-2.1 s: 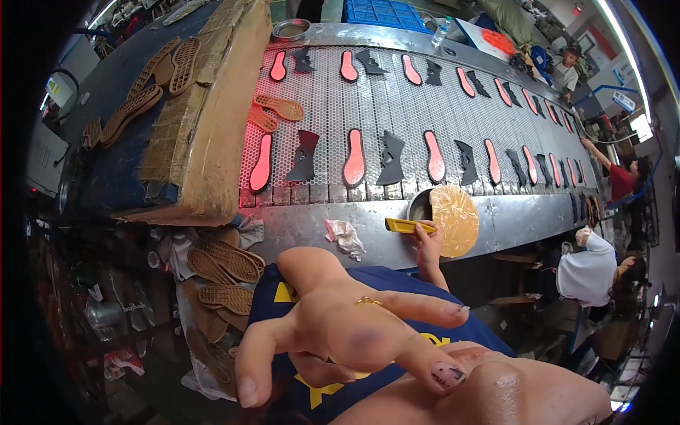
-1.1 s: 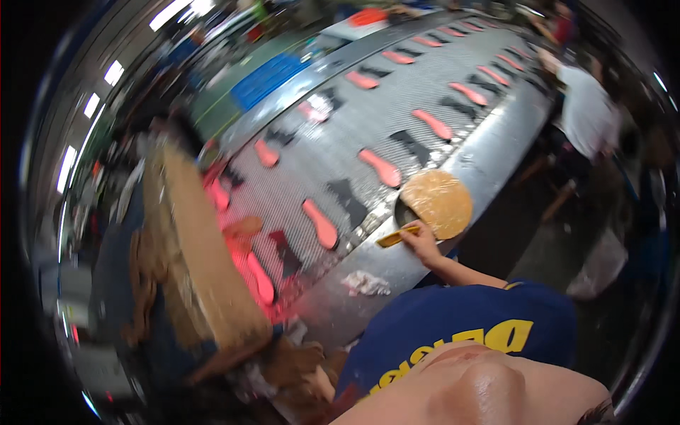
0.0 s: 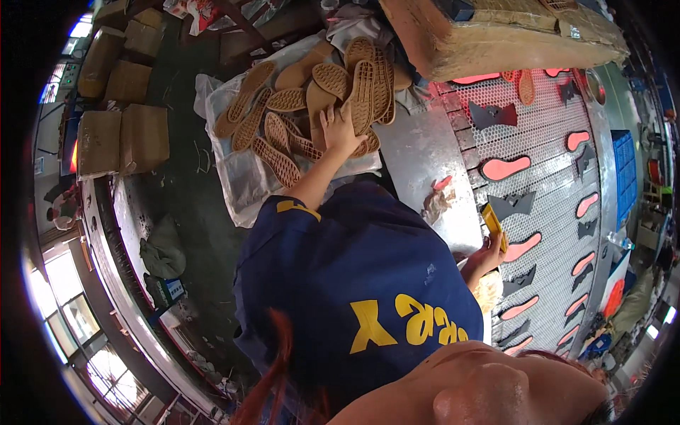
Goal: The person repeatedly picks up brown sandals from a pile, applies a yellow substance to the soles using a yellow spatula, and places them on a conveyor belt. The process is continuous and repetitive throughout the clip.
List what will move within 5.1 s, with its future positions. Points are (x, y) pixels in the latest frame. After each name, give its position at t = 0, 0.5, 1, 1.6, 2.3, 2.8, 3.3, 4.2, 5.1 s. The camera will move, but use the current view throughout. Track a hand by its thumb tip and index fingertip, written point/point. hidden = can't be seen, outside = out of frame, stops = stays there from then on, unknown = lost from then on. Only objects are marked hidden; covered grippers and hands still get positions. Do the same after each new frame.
yellow spatula brush: (494, 226) (492, 240) (485, 253) (482, 262) (467, 287) (464, 282) (474, 287) (514, 306) (491, 290)
brown rubber sole: hidden hidden (343, 91) (406, 128) (482, 229) (483, 236) (489, 252) (489, 283) (495, 261)
brown rubber sole: (362, 96) (376, 108) (417, 155) stops
left hand: (362, 138)/(350, 103) (389, 86)/(380, 79) (376, 118)/(362, 91) (397, 137)/(412, 120) (473, 233)/(489, 222) (473, 235)/(490, 229) (482, 250)/(497, 244) (481, 280)/(496, 274) (508, 239)/(508, 254)
right hand: (502, 234)/(504, 232) (498, 249)/(501, 248) (490, 263)/(493, 263) (485, 273)/(488, 272) (463, 288)/(468, 287) (464, 286)/(467, 284) (473, 301)/(476, 296) (503, 318)/(507, 314) (479, 299)/(484, 302)

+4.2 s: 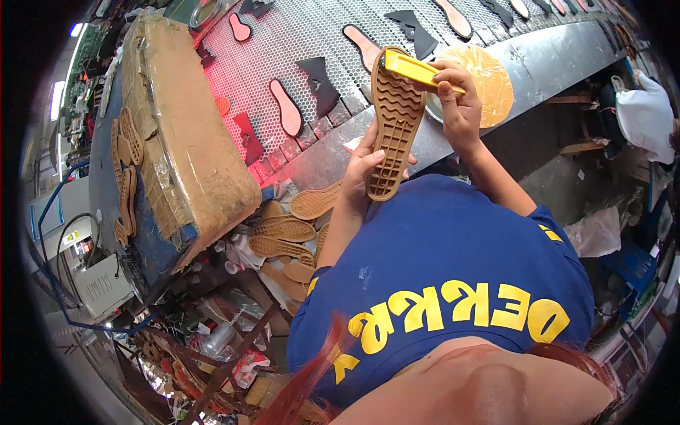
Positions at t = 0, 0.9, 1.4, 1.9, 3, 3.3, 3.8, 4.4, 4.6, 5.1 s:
yellow spatula brush: (416, 71) (394, 131) (385, 149) (396, 151) (438, 106) (462, 78) (410, 102) (389, 110) (394, 102) (354, 138)
brown rubber sole: (394, 124) (372, 114) (366, 113) (386, 117) (334, 146) (335, 145) (345, 144) (343, 145) (343, 143) (347, 134)
left hand: (382, 152)/(388, 109) (333, 118)/(363, 96) (332, 112)/(361, 93) (350, 110)/(384, 100) (367, 141)/(320, 111) (369, 138)/(323, 114) (383, 138)/(331, 109) (386, 134)/(355, 96) (387, 129)/(361, 99) (386, 115)/(346, 90)
right hand: (440, 83)/(434, 76) (410, 144)/(414, 132) (404, 163)/(408, 146) (426, 143)/(424, 138) (445, 105)/(442, 100) (484, 86)/(474, 81) (428, 145)/(430, 117) (411, 147)/(411, 122) (413, 135)/(414, 113) (379, 178)/(379, 150)

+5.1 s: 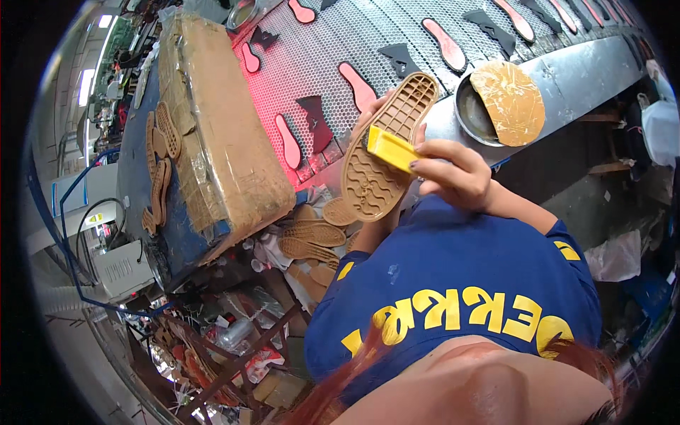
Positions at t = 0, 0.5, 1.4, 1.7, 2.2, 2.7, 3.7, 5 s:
yellow spatula brush: (396, 152) (386, 176) (390, 177) (409, 160) (427, 91) (436, 124) (411, 161) (506, 125)
brown rubber sole: (388, 147) (390, 149) (404, 158) (398, 164) (405, 158) (402, 175) (382, 170) hidden
brown rubber sole: (339, 211) (339, 211) (339, 211) (339, 211) (339, 211) (339, 211) (339, 211) (363, 207)
left hand: (426, 130)/(389, 103) (436, 134)/(406, 103) (405, 132)/(428, 116) (431, 157)/(429, 116) (363, 122)/(417, 104) (365, 140)/(415, 134) (370, 127)/(412, 114) (368, 205)/(346, 218)
right hand: (417, 192)/(419, 165) (414, 222)/(408, 190) (419, 209)/(414, 188) (438, 186)/(439, 170) (447, 103)/(443, 87) (433, 129)/(428, 119) (416, 170)/(402, 159) (507, 123)/(504, 117)

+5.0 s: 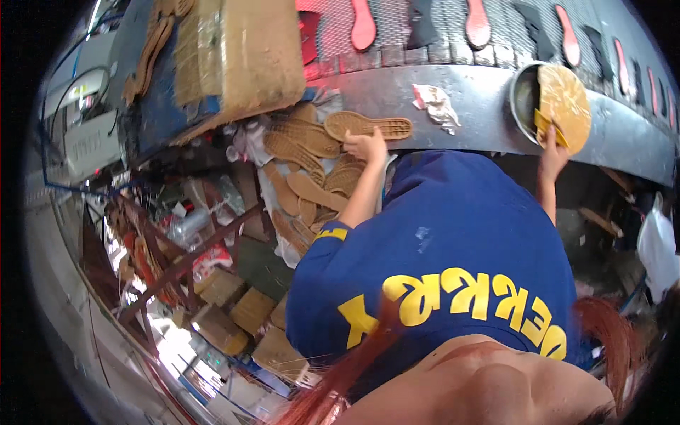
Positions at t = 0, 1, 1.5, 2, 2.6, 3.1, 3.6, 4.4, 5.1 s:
yellow spatula brush: (549, 127) (540, 92) (561, 78) (541, 49) (507, 61) (480, 101) (471, 123) (493, 102) (528, 107)
brown rubber sole: (368, 127) (416, 68) (470, 72) (495, 80) (492, 78) (477, 70) (468, 69) (488, 82) (415, 73)
left hand: (375, 128)/(346, 132) (391, 74)/(427, 73) (428, 70)/(464, 67) (446, 81)/(483, 74) (439, 74)/(482, 70) (416, 51)/(469, 53) (407, 43)/(464, 49) (432, 44)/(486, 71) (446, 88)/(417, 44)
right hand: (551, 127)/(550, 120) (553, 102)/(548, 95) (580, 96)/(573, 82) (539, 67)/(545, 56) (511, 92)/(520, 74) (484, 133)/(494, 113) (483, 153)/(486, 133) (531, 111)/(522, 108) (524, 109)/(524, 103)

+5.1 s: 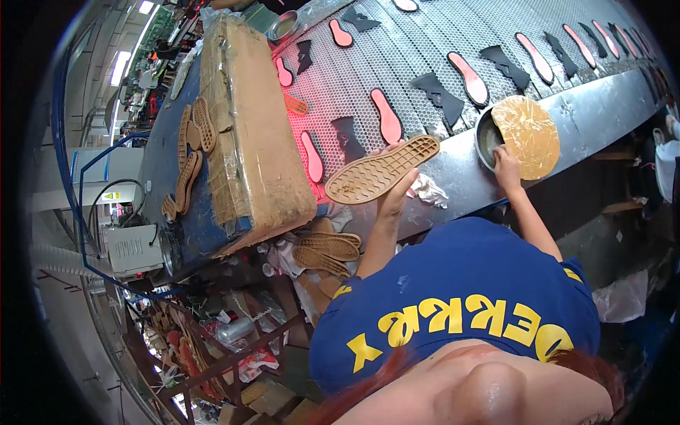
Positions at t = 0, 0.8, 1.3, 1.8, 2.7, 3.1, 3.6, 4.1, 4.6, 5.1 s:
yellow spatula brush: (499, 152) (464, 145) (439, 168) (459, 151) (422, 187) (407, 204) (407, 210) (443, 133) (459, 134) (436, 147)
brown rubber sole: (380, 172) (392, 187) (399, 189) (401, 193) (404, 180) (411, 177) (425, 179) (415, 174) (420, 181) (410, 179)
left hand: (413, 173)/(381, 148) (429, 189)/(387, 154) (442, 187)/(425, 143) (431, 190)/(410, 162) (429, 165)/(403, 139) (449, 171)/(416, 140) (442, 171)/(439, 146) (385, 149)/(436, 143) (392, 155)/(439, 144) (373, 154)/(424, 138)
right hand: (497, 156)/(495, 151) (475, 166)/(476, 148) (449, 199)/(456, 172) (456, 171)/(468, 156) (423, 214)/(435, 192) (417, 240)/(421, 210) (427, 237)/(429, 219) (458, 141)/(455, 130) (461, 138)/(453, 129) (443, 150)/(433, 146)

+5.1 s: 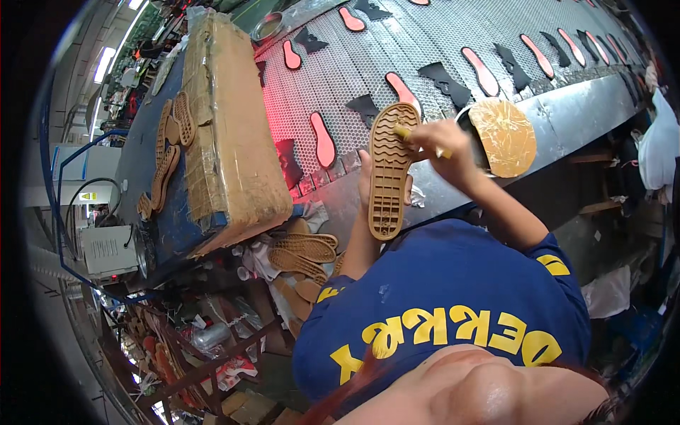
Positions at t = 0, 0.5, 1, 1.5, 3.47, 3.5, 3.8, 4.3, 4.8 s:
yellow spatula brush: (416, 139) (404, 204) (438, 166) (483, 147) (477, 146) (476, 144) (457, 126) (447, 123) (434, 143)
brown rubber sole: (390, 170) (394, 169) (383, 158) (295, 94) stops
brown rubber sole: hidden hidden hidden hidden (402, 165) (403, 165) (415, 162) (427, 165) (423, 165)
left hand: (353, 147)/(404, 131) (370, 138)/(409, 127) (360, 141)/(389, 127) (350, 157)/(330, 157) (362, 166)/(393, 148) (363, 165)/(395, 147) (368, 161)/(407, 144) (377, 166)/(418, 148) (373, 161)/(417, 144)
right hand: (423, 143)/(414, 137) (410, 201)/(399, 203) (437, 170)/(434, 163) (486, 146)/(485, 138) (484, 143)/(480, 141) (486, 140)/(481, 138) (472, 130)/(466, 126) (456, 136)/(457, 129) (450, 162)/(451, 152)

